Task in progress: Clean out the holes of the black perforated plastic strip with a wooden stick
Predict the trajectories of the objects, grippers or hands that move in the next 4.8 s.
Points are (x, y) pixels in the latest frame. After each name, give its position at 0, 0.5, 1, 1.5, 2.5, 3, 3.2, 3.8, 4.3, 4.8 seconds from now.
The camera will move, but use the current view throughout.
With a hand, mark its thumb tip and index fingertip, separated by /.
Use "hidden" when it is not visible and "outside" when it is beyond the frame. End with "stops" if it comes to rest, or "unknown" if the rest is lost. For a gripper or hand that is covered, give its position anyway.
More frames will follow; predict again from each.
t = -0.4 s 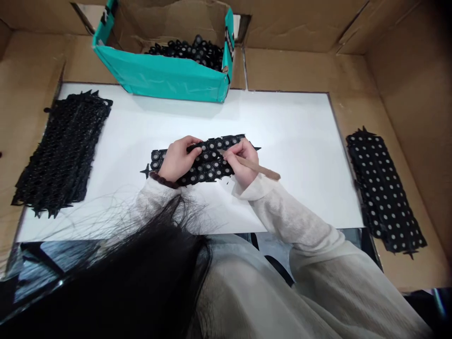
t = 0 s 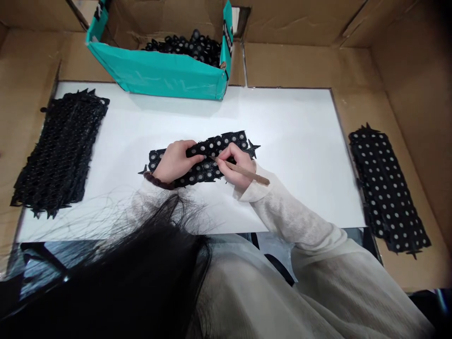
pointed wooden stick: (242, 170) (231, 170) (245, 167) (245, 166) (248, 156) (246, 164) (246, 164) (234, 176) (248, 157) (245, 166)
left hand: (204, 156)/(199, 158) (205, 157)/(206, 155) (203, 152)/(202, 147) (207, 165)/(203, 161) (207, 155)/(204, 151) (204, 170)/(197, 168) (203, 168)/(198, 167) (202, 169)/(201, 166) (203, 163)/(200, 155) (200, 148)/(202, 144)
right hand: (218, 160)/(224, 163) (211, 159)/(214, 162) (219, 163)/(227, 164) (221, 163)/(227, 164) (223, 153)/(231, 152) (220, 165)/(228, 163) (220, 167)/(228, 163) (210, 168)/(215, 170) (223, 154)/(231, 153) (219, 155)/(225, 156)

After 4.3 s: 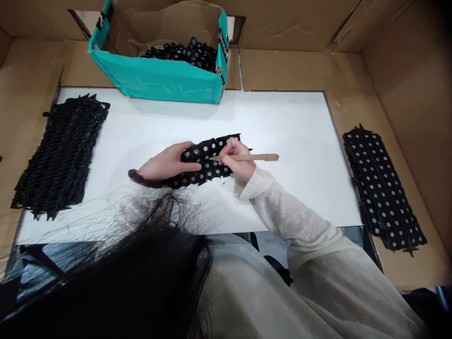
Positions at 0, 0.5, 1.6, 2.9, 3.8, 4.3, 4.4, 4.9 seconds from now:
pointed wooden stick: (245, 157) (242, 167) (237, 161) (236, 174) (239, 140) stops
left hand: (200, 164)/(198, 156) (198, 149)/(200, 146) (202, 149)/(202, 145) (203, 156)/(197, 158) (207, 163)/(202, 160) (202, 157)/(201, 157) (203, 156)/(200, 157) (203, 160)/(200, 162)
right hand: (221, 155)/(228, 154) (216, 156)/(222, 157) (213, 149)/(219, 153) (214, 162)/(219, 160) (220, 143)/(221, 146) (222, 139)/(226, 148) (222, 139)/(227, 147) (217, 155)/(225, 152)

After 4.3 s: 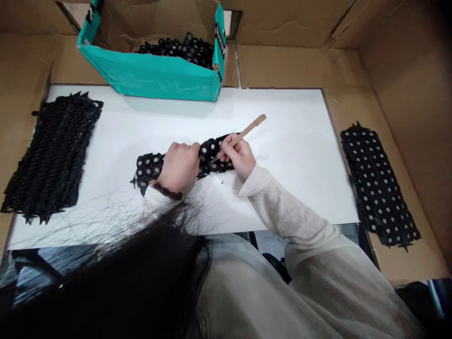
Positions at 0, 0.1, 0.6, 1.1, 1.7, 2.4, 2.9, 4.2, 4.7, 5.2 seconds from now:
black perforated plastic strip: (194, 161) (195, 160) (193, 164) (193, 163) (192, 162) (191, 162) (192, 162) (184, 158) stops
pointed wooden stick: (239, 137) (241, 138) (240, 141) (239, 143) (235, 146) (236, 164) (235, 164) (236, 157) (238, 147) (238, 149)
left hand: (200, 156)/(199, 157) (201, 155)/(198, 156) (201, 159)/(199, 162) (200, 159)/(199, 145) (199, 157)/(201, 145) (195, 161)/(189, 164) (195, 158)/(191, 160) (181, 156)/(177, 163) (198, 188)/(190, 174) (198, 165)/(196, 173)
right hand: (220, 138)/(224, 147) (220, 138)/(225, 146) (215, 154)/(223, 151) (215, 152)/(222, 150) (210, 158)/(217, 157) (212, 163)/(217, 161) (209, 160)/(217, 161) (208, 156)/(210, 155) (211, 153)/(213, 156) (211, 159)/(215, 157)

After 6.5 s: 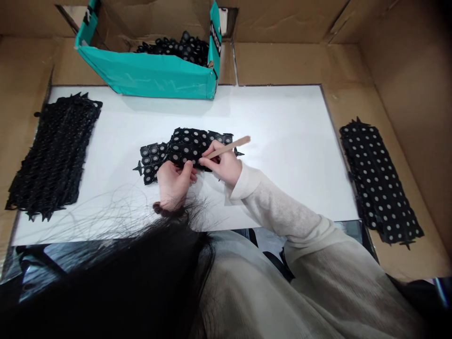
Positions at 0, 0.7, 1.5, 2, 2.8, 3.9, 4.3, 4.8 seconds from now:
pointed wooden stick: (226, 149) (239, 143) (235, 146) (236, 142) (235, 151) (226, 154) (243, 141) (239, 139)
right hand: (199, 159)/(208, 158) (212, 154)/(219, 154) (207, 158)/(217, 158) (206, 154)/(215, 155) (209, 152)/(218, 153) (201, 156)/(212, 157) (214, 139)/(221, 144) (214, 140)/(220, 144)

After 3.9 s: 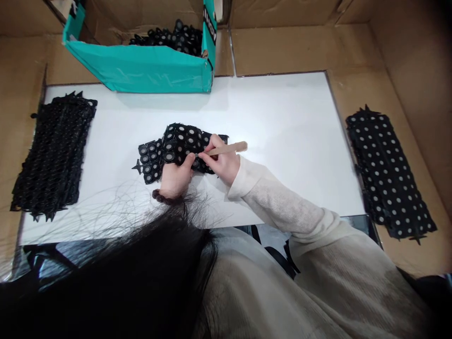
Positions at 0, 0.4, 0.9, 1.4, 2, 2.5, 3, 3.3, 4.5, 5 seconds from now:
black perforated plastic strip: (179, 143) (180, 145) (182, 147) (181, 143) (182, 145) (182, 144) (181, 144) (182, 145) (186, 151) (191, 159)
pointed wooden stick: (224, 150) (241, 136) (237, 133) (236, 136) (233, 142) (231, 149) (229, 152) (229, 154) (238, 147) (251, 142)
left hand: (193, 154)/(190, 164) (191, 154)/(189, 171) (193, 153)/(186, 169) (199, 146)/(192, 155) (195, 144)/(186, 142) (187, 140)/(181, 141) (196, 147)/(186, 145) (196, 147)/(188, 147) (197, 151)/(187, 146) (170, 151)/(173, 162)
right hand: (198, 153)/(210, 153) (211, 134)/(218, 139) (211, 135)/(218, 139) (211, 137)/(217, 140) (208, 142)/(216, 143) (207, 144)/(215, 145) (206, 147)/(214, 148) (206, 148)/(213, 150) (221, 128)/(217, 134) (229, 128)/(232, 128)

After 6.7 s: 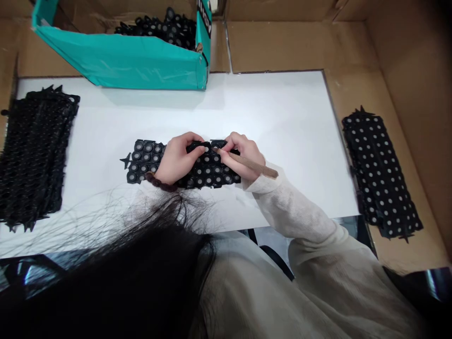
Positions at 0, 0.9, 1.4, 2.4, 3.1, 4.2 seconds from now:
pointed wooden stick: (246, 162) (244, 137) (259, 132) (261, 143) (259, 154) (261, 143)
right hand: (220, 153)/(229, 155) (229, 134)/(228, 142) (248, 126)/(238, 131) (238, 142)/(242, 147) (238, 147)/(246, 156) (239, 139)/(249, 150)

